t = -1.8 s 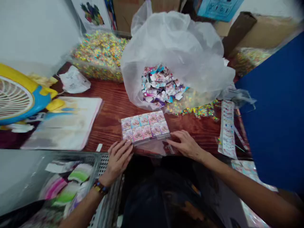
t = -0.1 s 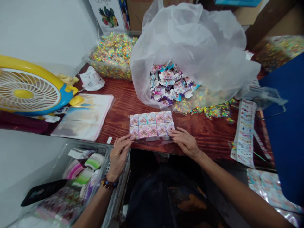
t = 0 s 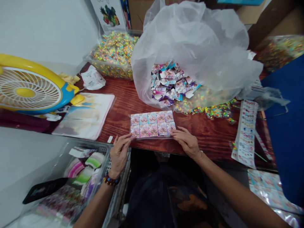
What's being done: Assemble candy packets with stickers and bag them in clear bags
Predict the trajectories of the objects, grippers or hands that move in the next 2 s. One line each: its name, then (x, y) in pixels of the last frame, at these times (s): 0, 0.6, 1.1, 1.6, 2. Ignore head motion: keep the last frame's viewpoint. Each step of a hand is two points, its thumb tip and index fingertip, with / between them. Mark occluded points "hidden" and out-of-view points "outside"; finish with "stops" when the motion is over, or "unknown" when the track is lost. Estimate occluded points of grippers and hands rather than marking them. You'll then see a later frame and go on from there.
left hand: (130, 142)/(134, 140) (130, 135)/(131, 134) (130, 130)/(129, 130) (131, 128)/(129, 121) (131, 128)/(133, 120)
right hand: (177, 139)/(172, 139) (175, 126)/(174, 127) (175, 123)/(177, 129) (176, 121)/(176, 127) (176, 122)/(173, 122)

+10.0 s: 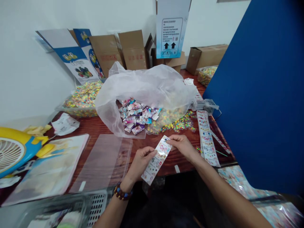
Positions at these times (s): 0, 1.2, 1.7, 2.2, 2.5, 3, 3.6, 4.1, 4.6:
colorful sticker strip: (157, 160) (159, 161) (162, 156) (166, 154) (163, 151) (163, 152) (165, 149) (167, 147) (159, 146)
small purple printed box: hidden hidden hidden hidden hidden (139, 128) (140, 126) (155, 147) (154, 148)
small packet of colorful candy: (193, 129) (193, 129) (193, 129) (194, 127) (191, 130) (166, 149) hidden hidden hidden
left hand: (158, 152)/(158, 156) (159, 153)/(158, 150) (160, 155)/(160, 153) (166, 154)/(164, 151) (163, 150)/(161, 149) (165, 150)/(164, 150) (140, 131)/(141, 128) (151, 145)/(154, 142) (152, 154)/(152, 146)
right hand: (166, 142)/(166, 145) (165, 159)/(162, 155) (164, 152)/(165, 154) (191, 128)/(190, 129) (190, 132)/(191, 133) (167, 152)/(166, 151) (166, 147)/(166, 149) (167, 145)/(166, 147) (160, 144)/(159, 147)

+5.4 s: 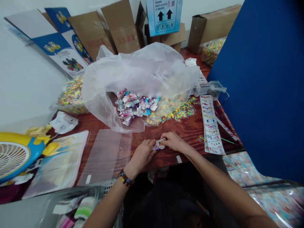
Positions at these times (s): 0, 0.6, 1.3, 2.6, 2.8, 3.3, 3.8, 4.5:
small purple printed box: (157, 146) (158, 145) (158, 144) (160, 155) stops
left hand: (155, 150)/(158, 142) (157, 150)/(159, 140) (157, 148)/(159, 140) (159, 155)/(156, 148) (159, 155)/(155, 147) (160, 155)/(157, 148) stops
right hand: (161, 142)/(161, 143) (163, 144)/(161, 142) (161, 141)/(160, 141) (162, 143)/(162, 147) (162, 147)/(159, 147) (163, 147)/(160, 150) (163, 147)/(160, 151) (164, 151)/(160, 149)

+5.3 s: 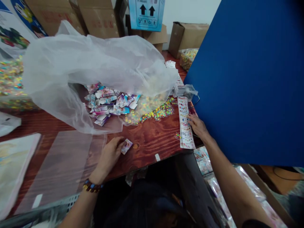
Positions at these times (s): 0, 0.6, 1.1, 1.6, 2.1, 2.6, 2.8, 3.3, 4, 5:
colorful sticker strip: (185, 123) (185, 122) (164, 136) (140, 146) (143, 148) (145, 150) (143, 148) (143, 149) (148, 138) (159, 138)
small packet of colorful candy: (178, 136) (178, 136) (178, 136) (178, 136) (178, 136) (178, 136) (178, 135) (144, 146) hidden hidden
left hand: (125, 143)/(126, 140) (124, 144)/(124, 140) (153, 138)/(152, 128) (140, 141)/(141, 137) (140, 146)/(141, 144) (143, 148)/(142, 146) (142, 147)/(140, 146) (143, 146)/(144, 146) (122, 120)/(124, 115) (148, 151)/(145, 142)
right hand: (188, 121)/(185, 117) (187, 117)/(185, 116) (176, 112)/(176, 118) (149, 151)/(144, 148) (145, 141)/(147, 145) (158, 140)/(158, 141) (178, 134)/(179, 134) (146, 147)/(144, 148) (150, 138)/(148, 141) (161, 137)/(160, 137)

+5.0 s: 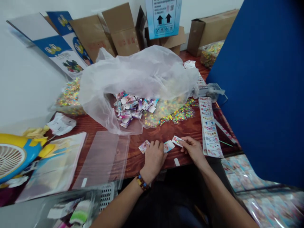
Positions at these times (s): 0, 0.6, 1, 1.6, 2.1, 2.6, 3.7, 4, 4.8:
colorful sticker strip: (178, 141) (174, 146) (174, 147) (172, 149) hidden hidden hidden hidden hidden
small light blue printed box: (168, 146) (167, 149) (167, 150) (167, 150) (166, 150) (164, 150) (166, 164) stops
left hand: (167, 153)/(164, 145) (165, 154)/(164, 145) (165, 156)/(166, 146) (166, 155)/(168, 145) (167, 155)/(168, 146) (164, 152)/(162, 143) (164, 163)/(164, 156) (163, 164)/(161, 158) (165, 165)/(164, 156)
right hand: (180, 141)/(179, 141) (174, 145)/(173, 146) (173, 147)/(172, 147) (173, 148)/(171, 147) (171, 147)/(170, 147) (174, 147)/(170, 145) (168, 156)/(165, 155) (167, 153)/(166, 157) (169, 160)/(164, 159)

